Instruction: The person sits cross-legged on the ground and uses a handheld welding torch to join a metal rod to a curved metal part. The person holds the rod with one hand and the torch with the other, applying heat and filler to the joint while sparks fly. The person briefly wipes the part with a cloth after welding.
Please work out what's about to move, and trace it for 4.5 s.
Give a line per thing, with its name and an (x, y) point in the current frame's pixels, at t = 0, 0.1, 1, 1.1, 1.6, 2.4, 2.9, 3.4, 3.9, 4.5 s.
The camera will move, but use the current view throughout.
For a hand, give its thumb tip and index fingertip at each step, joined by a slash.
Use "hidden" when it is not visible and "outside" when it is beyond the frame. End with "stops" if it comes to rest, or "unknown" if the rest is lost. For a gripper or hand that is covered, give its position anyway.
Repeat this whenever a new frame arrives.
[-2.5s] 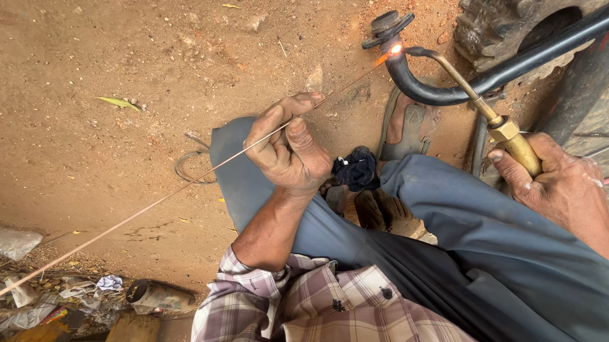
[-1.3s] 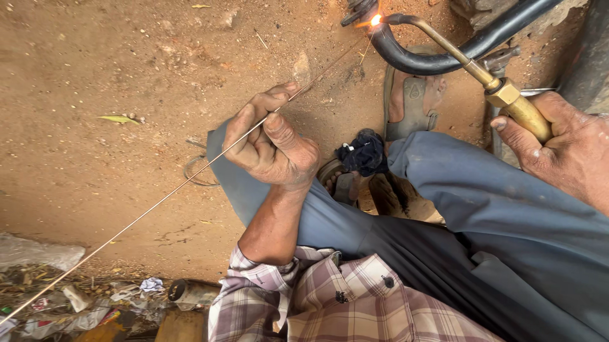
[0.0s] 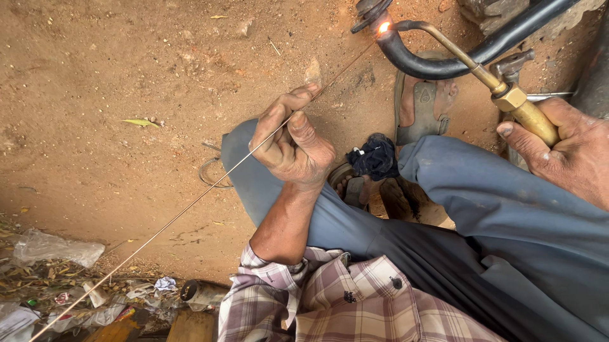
thin copper-coloured filler rod: (205, 194) (204, 195) (199, 201) (200, 199) (208, 197) (221, 199) (216, 198) (222, 198) (221, 198) (217, 194)
left hand: (302, 119)/(278, 112) (303, 118)/(279, 113) (311, 113)/(289, 107) (312, 110)/(288, 107) (318, 108)/(299, 102) (322, 106)/(303, 102) (323, 104)/(303, 100) (325, 103)/(305, 100) (325, 106)/(305, 101) (320, 110)/(303, 105)
right hand: (501, 132)/(513, 119) (500, 132)/(512, 117) (504, 137)/(523, 126) (503, 137)/(522, 132) (504, 139)/(525, 140) (498, 139)/(520, 139) (501, 137)/(527, 135) (502, 139)/(526, 140) (501, 142)/(522, 140) (501, 143)/(522, 144)

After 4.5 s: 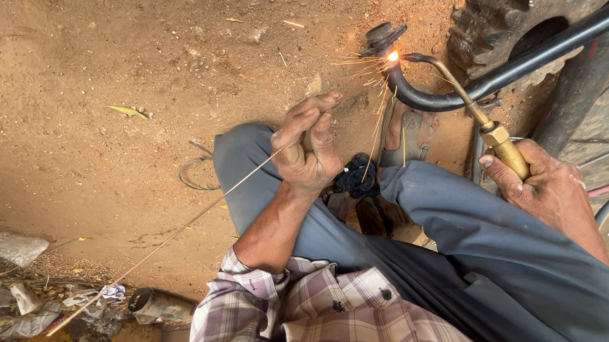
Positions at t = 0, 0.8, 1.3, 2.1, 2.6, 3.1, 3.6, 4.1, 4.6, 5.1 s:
brass welding torch: (487, 126) (488, 122) (489, 128) (478, 133) (476, 129) (474, 133) (471, 132) (471, 134) stops
thin copper-coloured filler rod: (222, 197) (228, 177) (257, 49) (302, 8) (298, 27) (290, 20) (276, 16) (272, 17) (275, 20) (275, 12)
left hand: (329, 122)/(314, 115) (332, 115)/(316, 107) (369, 63)/(363, 48) (388, 49)/(385, 37) (385, 49)/(382, 36) (392, 53)/(394, 38) (395, 51)/(401, 35) (398, 53)/(403, 38) (398, 55)/(402, 36) (398, 56)/(403, 45)
right hand: (486, 165)/(504, 167) (491, 162)/(503, 153) (493, 160)/(499, 160) (483, 165)/(492, 169) (481, 163)/(490, 166) (479, 165)/(486, 169) (477, 166)/(479, 167) (476, 167)/(481, 169) (474, 171)/(483, 178) (475, 173)/(481, 179)

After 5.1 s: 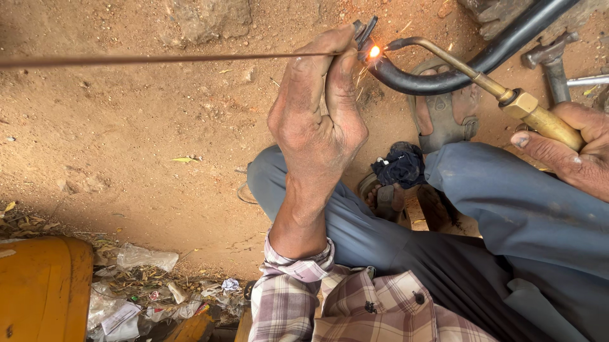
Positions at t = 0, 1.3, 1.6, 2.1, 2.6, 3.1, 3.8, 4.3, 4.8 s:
brass welding torch: (506, 96) (508, 100) (508, 100) (509, 100) (515, 87) (514, 90) (507, 93) stops
thin copper-coloured filler rod: (186, 58) (189, 93) (190, 101) (192, 85) (192, 85) (175, 91) (183, 89) (179, 81) (176, 74)

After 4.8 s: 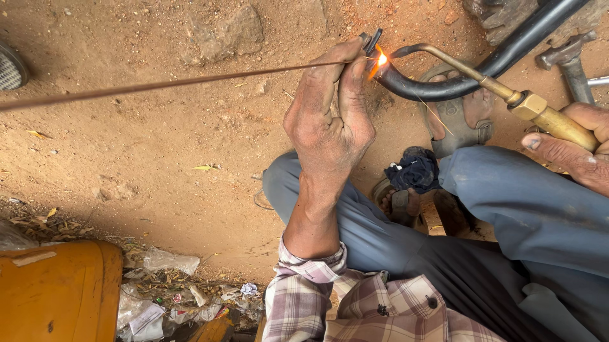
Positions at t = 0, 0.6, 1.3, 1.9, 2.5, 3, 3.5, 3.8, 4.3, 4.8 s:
brass welding torch: (515, 98) (516, 99) (518, 101) (519, 98) (534, 90) (532, 95) (529, 99) (528, 98) (527, 94) (528, 91)
thin copper-coloured filler rod: (190, 81) (189, 66) (191, 70) (189, 54) (202, 63) (197, 69) (200, 83) (200, 88) (198, 99) (200, 115)
left hand: (357, 62)/(355, 51) (359, 62)/(357, 50) (363, 61)/(359, 50) (359, 57)/(357, 50) (360, 53)/(358, 47) (362, 60)/(360, 51) (360, 60)/(358, 53) (357, 63)/(355, 53) (353, 62)/(351, 51) (346, 61)/(342, 55)

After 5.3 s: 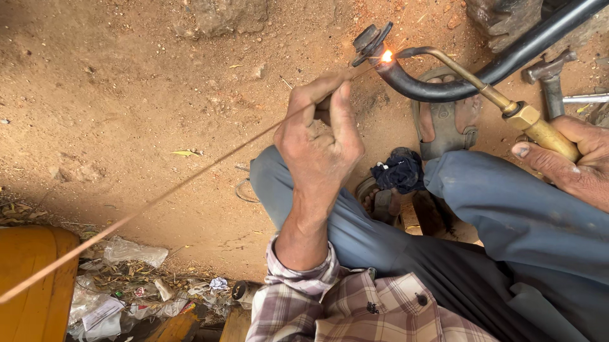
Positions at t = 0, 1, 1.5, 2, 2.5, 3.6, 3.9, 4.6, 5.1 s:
brass welding torch: (511, 109) (530, 108) (536, 106) (554, 99) (549, 102) (538, 101) stops
thin copper-coloured filler rod: (195, 176) (252, 162) (251, 170) (246, 176) (249, 180) (250, 186) (252, 185) stops
left hand: (344, 88)/(345, 82) (343, 98)/(334, 92) (346, 100)/(337, 97) stops
right hand: (516, 151)/(524, 153) (531, 148)/(536, 152) (537, 148)/(553, 155) (544, 155)/(571, 150) (538, 154)/(570, 141) (527, 145)/(550, 142) (526, 146)/(552, 141) (530, 145)/(551, 143) (529, 141)/(552, 132)

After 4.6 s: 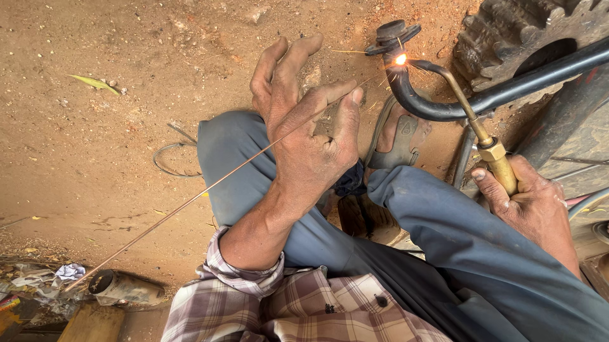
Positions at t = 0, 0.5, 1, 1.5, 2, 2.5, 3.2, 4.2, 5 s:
thin copper-coloured filler rod: (233, 171) (235, 169) (236, 170) (236, 172) (249, 177) (247, 176) (255, 180) (251, 175) (254, 170)

